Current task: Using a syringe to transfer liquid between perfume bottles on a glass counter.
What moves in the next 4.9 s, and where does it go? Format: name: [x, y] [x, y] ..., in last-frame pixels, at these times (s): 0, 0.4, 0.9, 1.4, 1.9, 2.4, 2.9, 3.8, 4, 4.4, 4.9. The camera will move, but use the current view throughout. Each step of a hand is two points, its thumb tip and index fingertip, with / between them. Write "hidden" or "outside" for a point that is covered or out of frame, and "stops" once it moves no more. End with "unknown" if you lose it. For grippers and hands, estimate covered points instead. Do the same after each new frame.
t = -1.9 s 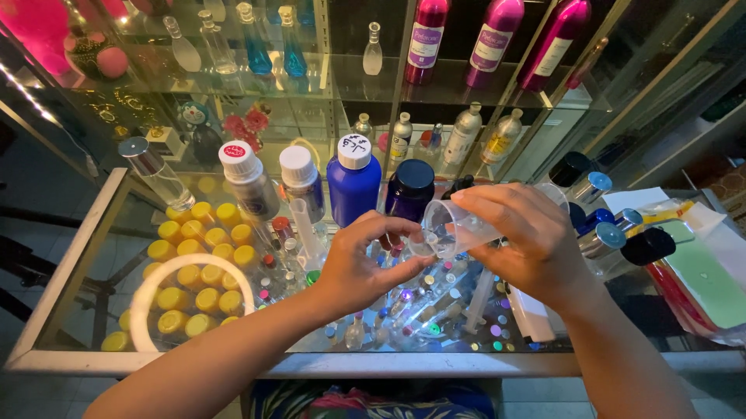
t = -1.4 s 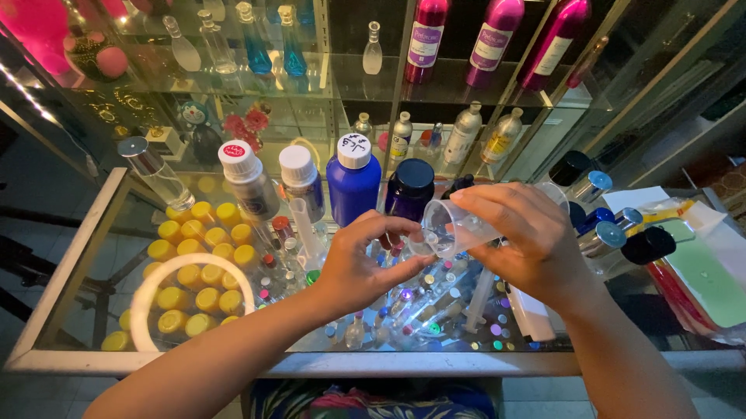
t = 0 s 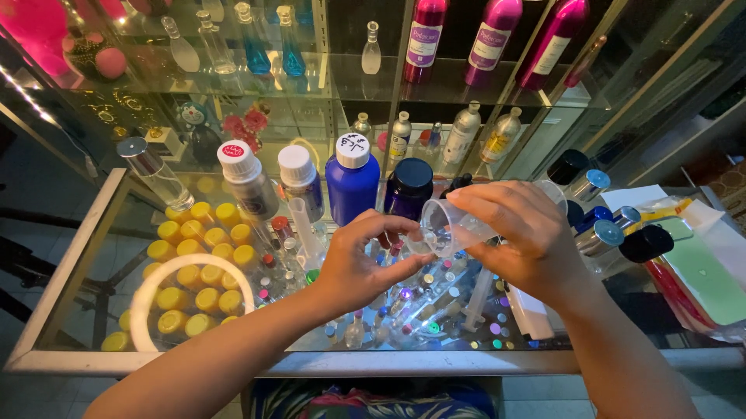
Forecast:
clear plastic measuring cup: [471, 220] [472, 218] [472, 217] [473, 217] [473, 216] [476, 213] [478, 213] [534, 151] [399, 127] [133, 245] [191, 229]
small clear funnel: [420, 241] [418, 238] [418, 238] [419, 239] [419, 239] [419, 240] [416, 239] [425, 273] [424, 285] [426, 284] [423, 296]
clear glass perfume bottle: [402, 255] [402, 254] [402, 254] [401, 254] [402, 254] [402, 255] [400, 255] [398, 285] [397, 294] [401, 295] [400, 301]
left hand: [428, 259]/[417, 233] [427, 258]/[414, 229] [427, 257]/[417, 226] [426, 258]/[416, 227] [428, 258]/[415, 227] [428, 257]/[417, 226] [425, 257]/[413, 223] [434, 292]/[418, 265] [440, 301]/[426, 267] [436, 300]/[424, 269] [431, 304]/[422, 275]
right hand: [447, 230]/[449, 203] [450, 229]/[452, 196] [448, 227]/[453, 192] [451, 226]/[453, 195] [450, 227]/[448, 200] [458, 222]/[462, 188] [453, 223]/[465, 187] [509, 182]/[548, 110] [385, 178]/[414, 49] [147, 276]/[115, 199] [189, 256]/[192, 195]

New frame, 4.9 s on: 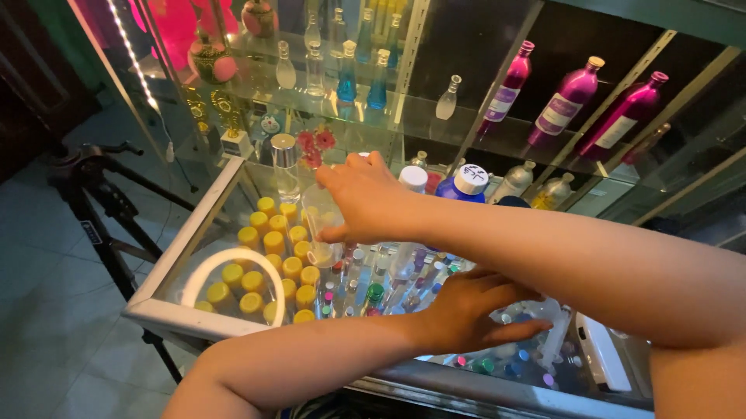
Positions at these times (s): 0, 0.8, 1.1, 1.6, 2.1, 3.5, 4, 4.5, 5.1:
small clear funnel: [539, 317] [554, 302] [559, 303] hidden hidden [545, 310] stops
clear glass perfume bottle: [508, 319] [519, 312] [524, 307] [523, 288] [509, 287] [499, 287] [505, 289] [500, 289] [501, 295]
black spray cap: hidden hidden [540, 272] [540, 272] [536, 270] [633, 255] [609, 249] [584, 255] [568, 263]
left hand: [542, 326]/[538, 297] [555, 326]/[541, 305] [560, 325]/[553, 300] [540, 309]/[537, 242] [527, 306]/[525, 259] [522, 305]/[506, 293] [523, 310]/[512, 293] [514, 312]/[515, 294] [520, 303]/[516, 288]
right hand: [316, 241]/[324, 190] [587, 289]/[544, 266] [565, 302]/[539, 299] [550, 304]/[547, 305] [528, 286]/[526, 270] [617, 257]/[603, 257] [584, 242]/[582, 246] [562, 274]/[533, 251] [553, 283]/[522, 266]

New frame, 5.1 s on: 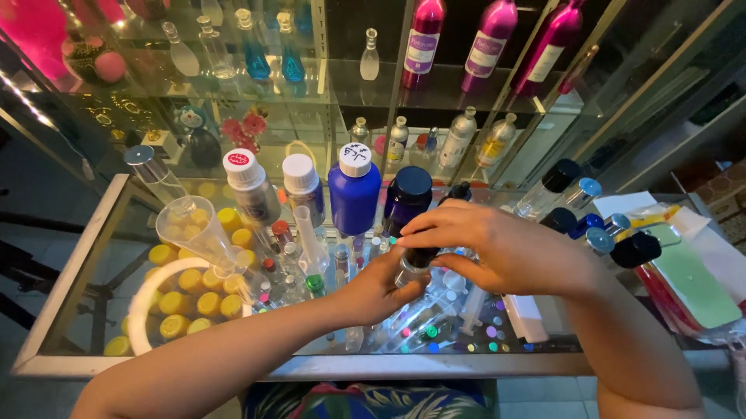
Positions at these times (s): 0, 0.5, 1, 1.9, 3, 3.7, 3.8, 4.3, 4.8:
clear glass perfume bottle: [411, 272] [410, 271] [410, 273] [410, 276] [408, 274] [411, 274] [408, 274] [285, 398] [103, 235]
black spray cap: [421, 253] [422, 249] [416, 249] [416, 255] [416, 253] [421, 252] [417, 257] [268, 395] [85, 199]
left hand: [428, 279]/[427, 262] [427, 277]/[427, 260] [426, 280]/[426, 267] [427, 280]/[427, 265] [425, 282]/[427, 260] [425, 281]/[417, 276] [425, 286]/[426, 257] outside/[297, 343] [127, 227]/[102, 211]
right hand: [438, 262]/[406, 249] [416, 272]/[418, 249] [435, 265]/[399, 229] [440, 272]/[396, 238] [426, 273]/[400, 238] [405, 275]/[440, 256] [413, 288]/[425, 238] [517, 285]/[517, 184] [569, 331]/[561, 220]

